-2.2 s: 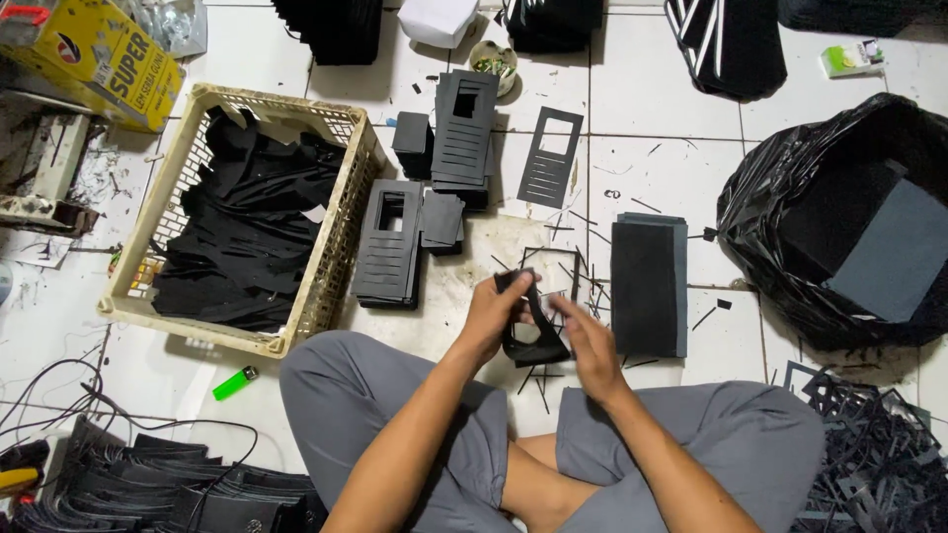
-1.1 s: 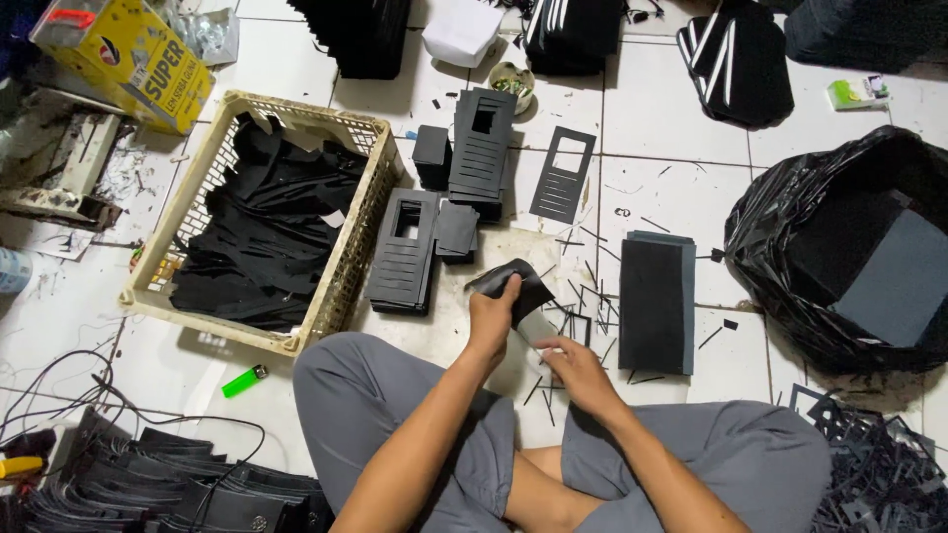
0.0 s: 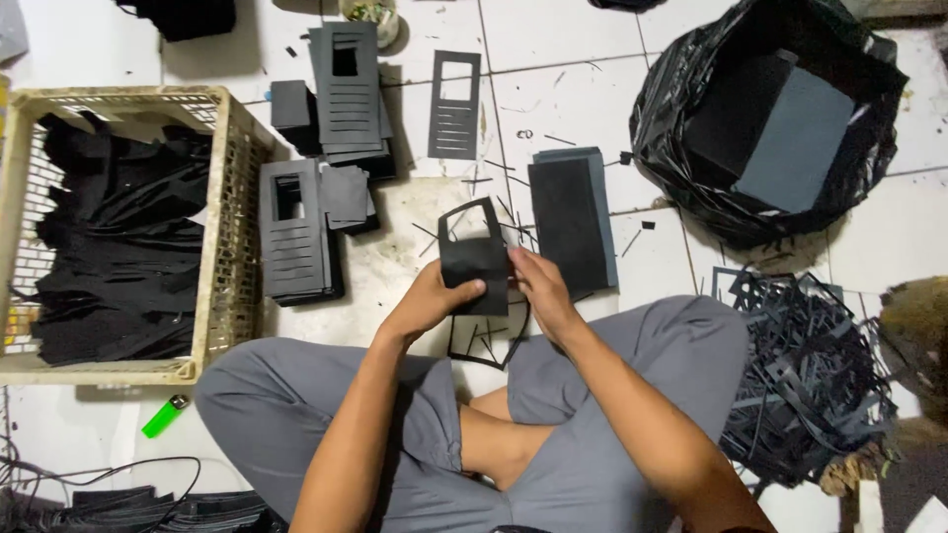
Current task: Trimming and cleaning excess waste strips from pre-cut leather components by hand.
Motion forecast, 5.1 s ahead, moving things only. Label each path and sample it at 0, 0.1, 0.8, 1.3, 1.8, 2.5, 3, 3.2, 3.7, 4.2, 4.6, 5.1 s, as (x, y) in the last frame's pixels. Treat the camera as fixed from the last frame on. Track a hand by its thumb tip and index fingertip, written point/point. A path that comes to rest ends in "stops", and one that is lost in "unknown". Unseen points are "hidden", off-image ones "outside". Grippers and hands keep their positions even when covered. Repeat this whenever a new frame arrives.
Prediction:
black slotted leather panel: (474, 264) (481, 277) (489, 273) (489, 271) (486, 280) (480, 275) (480, 281) (487, 289) (485, 279) (488, 285) (478, 275) (485, 282)
left hand: (483, 289)/(480, 268) (486, 301)/(486, 283) (465, 260)/(481, 262) (470, 260)/(481, 263) (484, 263)/(482, 269) (490, 269)/(487, 263) (492, 270)/(492, 270) (479, 263)/(482, 261) (480, 264)/(486, 254) (482, 270)/(476, 268) (485, 270)/(482, 265) (491, 273)/(486, 271)
right hand: (512, 251)/(498, 250) (504, 260)/(499, 251) (508, 262)/(530, 233) (513, 254)/(506, 256) (509, 260)/(504, 261) (489, 270)/(491, 272) (500, 277)/(500, 277) (498, 270)/(495, 266) (503, 266)/(503, 255) (504, 268)/(505, 254) (494, 274)/(491, 266) (495, 276)/(495, 271)

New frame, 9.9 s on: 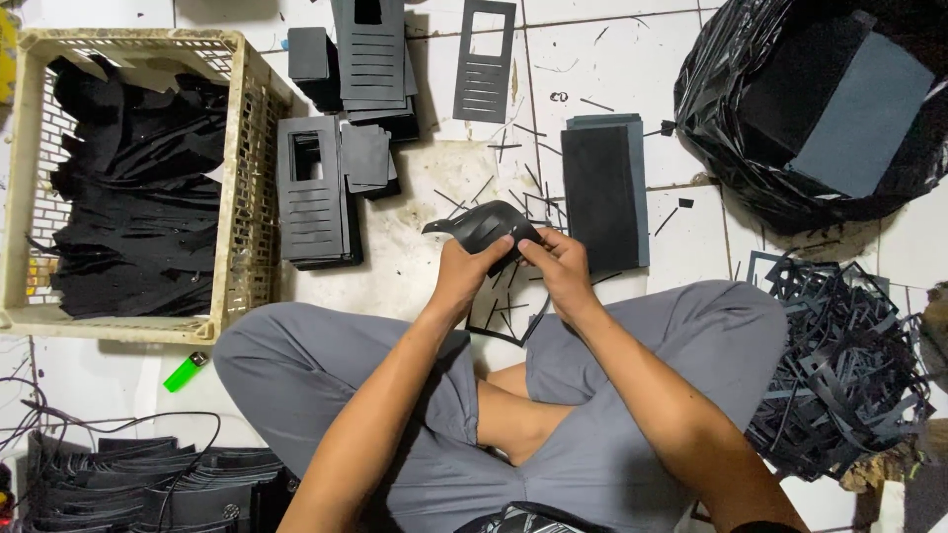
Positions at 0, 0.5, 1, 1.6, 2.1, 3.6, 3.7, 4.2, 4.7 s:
black slotted leather panel: (492, 231) (490, 236) (501, 231) (512, 245) (512, 248) (510, 239) (509, 235) stops
left hand: (519, 237)/(504, 231) (520, 241)/(505, 238) (484, 220)/(488, 217) (502, 231)/(509, 233) (508, 238)/(507, 229) (492, 221)/(504, 233) (491, 221)/(503, 237) (484, 230)/(490, 250) (481, 225)/(491, 239)
right hand: (519, 244)/(517, 243) (526, 251)/(523, 251) (538, 242)/(532, 243) (527, 241)/(524, 230) (539, 236)/(526, 229) (513, 244)/(518, 231) (511, 243)/(514, 234) (553, 220)/(555, 220) (506, 251)/(509, 231)

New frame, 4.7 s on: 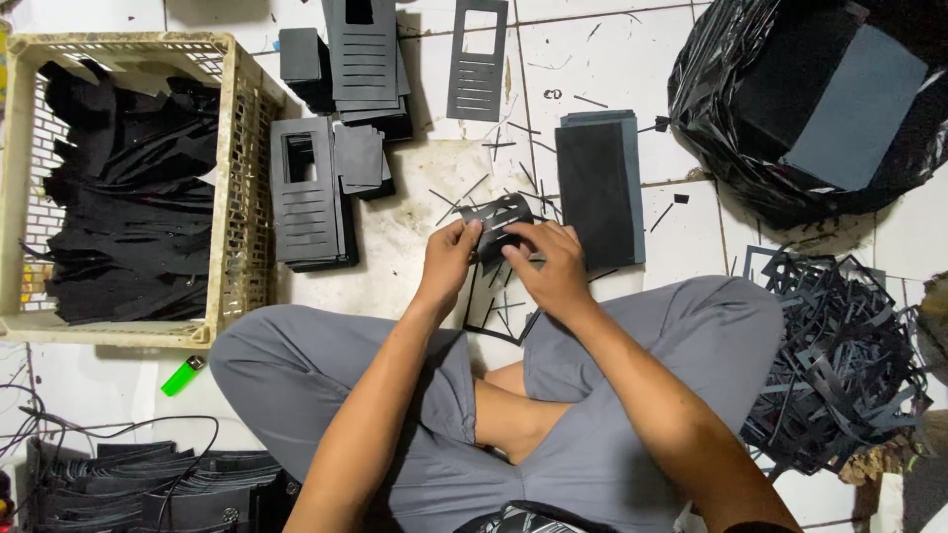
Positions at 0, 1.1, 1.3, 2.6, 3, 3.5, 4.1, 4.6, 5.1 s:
black slotted leather panel: (499, 228) (499, 239) (501, 237) (489, 225) (485, 222) (493, 221) (478, 227) (478, 220) (488, 224)
left hand: (475, 223)/(486, 237) (474, 208)/(489, 224) (486, 224)/(493, 234) (477, 221)/(486, 228) (467, 215)/(469, 237) (499, 233)/(494, 237) stops
right hand: (500, 249)/(503, 229) (512, 242)/(513, 239) (515, 239)/(524, 217) (499, 248)/(498, 239) (529, 232)/(532, 230) (513, 247)/(511, 249) (508, 243)/(504, 241) (497, 246)/(495, 244) (536, 232)/(535, 234)

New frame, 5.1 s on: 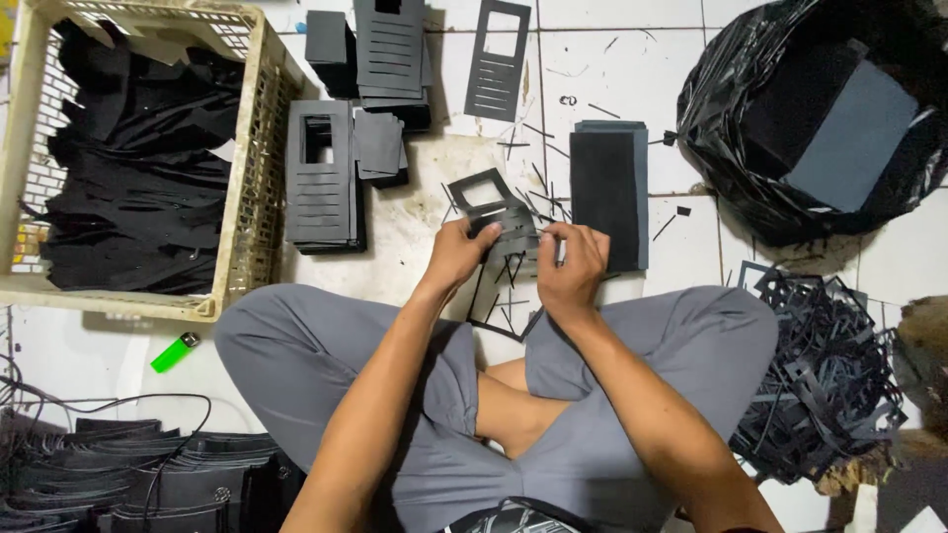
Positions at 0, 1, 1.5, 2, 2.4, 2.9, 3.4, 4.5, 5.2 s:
black slotted leather panel: (498, 222) (393, 210) (343, 187) (331, 183) (341, 183) (335, 176) (330, 174) (345, 186) (345, 186)
black pre-cut leather sheet: (604, 200) (604, 200) (604, 200) (604, 200) (604, 200) (604, 200) (604, 200) (604, 200) (637, 213)
left hand: (501, 229)/(493, 239) (366, 211)/(359, 175) (320, 215)/(305, 192) (313, 218)/(303, 202) (311, 220)/(304, 209) (297, 195)/(301, 178) (299, 193)/(305, 171) (490, 231)/(484, 212) (583, 276)/(581, 249)
right hand: (548, 231)/(546, 232) (425, 220)/(441, 170) (373, 204)/(387, 178) (352, 185)/(334, 156) (374, 194)/(382, 170) (374, 191)/(384, 161) (364, 186)/(371, 154) (633, 266)/(614, 257) (642, 244)/(657, 227)

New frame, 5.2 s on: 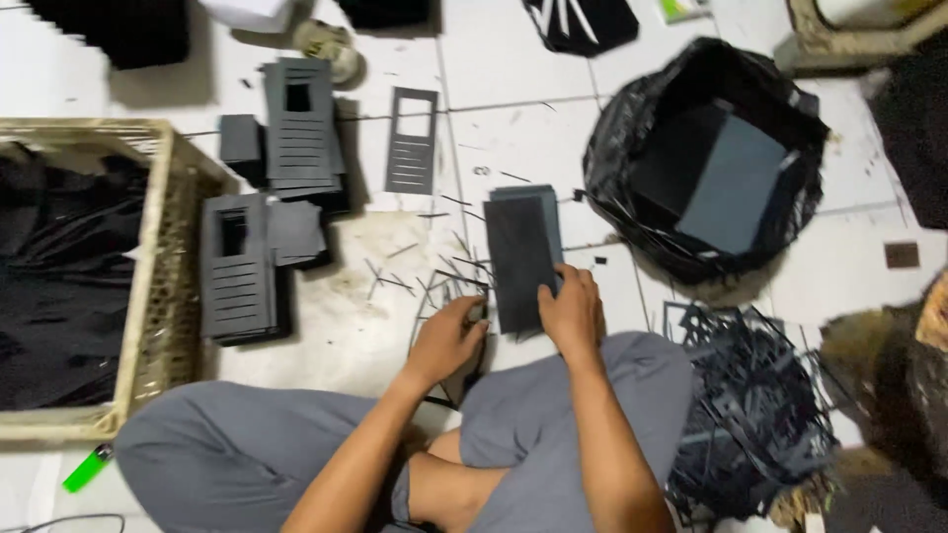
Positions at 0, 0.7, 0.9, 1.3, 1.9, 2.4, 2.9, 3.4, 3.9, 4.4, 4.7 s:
black pre-cut leather sheet: (521, 264) (514, 264) (515, 263) (526, 260) (517, 264) (430, 295) (438, 326) (450, 321) (466, 339) (463, 324) (466, 311)
small black leather rectangle cutout: hidden hidden hidden hidden hidden hidden hidden (469, 278) (303, 221) (295, 225) (295, 225)
left hand: (483, 326)/(482, 300) (491, 305)/(485, 283) (492, 309)/(494, 293) (507, 309)/(499, 289) (472, 275)/(478, 273) (421, 293)/(417, 311) (410, 294)/(426, 316) (422, 299)/(424, 317) (424, 319)/(418, 327) (409, 294)/(416, 304) (415, 298)/(431, 307)
right hand: (541, 290)/(555, 272) (530, 284)/(548, 273) (527, 284)/(543, 273) (542, 277)/(555, 272) (529, 273)/(532, 258) (452, 319)/(451, 304) (430, 325)/(431, 320) (485, 283)/(490, 281) (326, 222)/(341, 201) (466, 306)/(471, 286) (478, 296)/(479, 270)

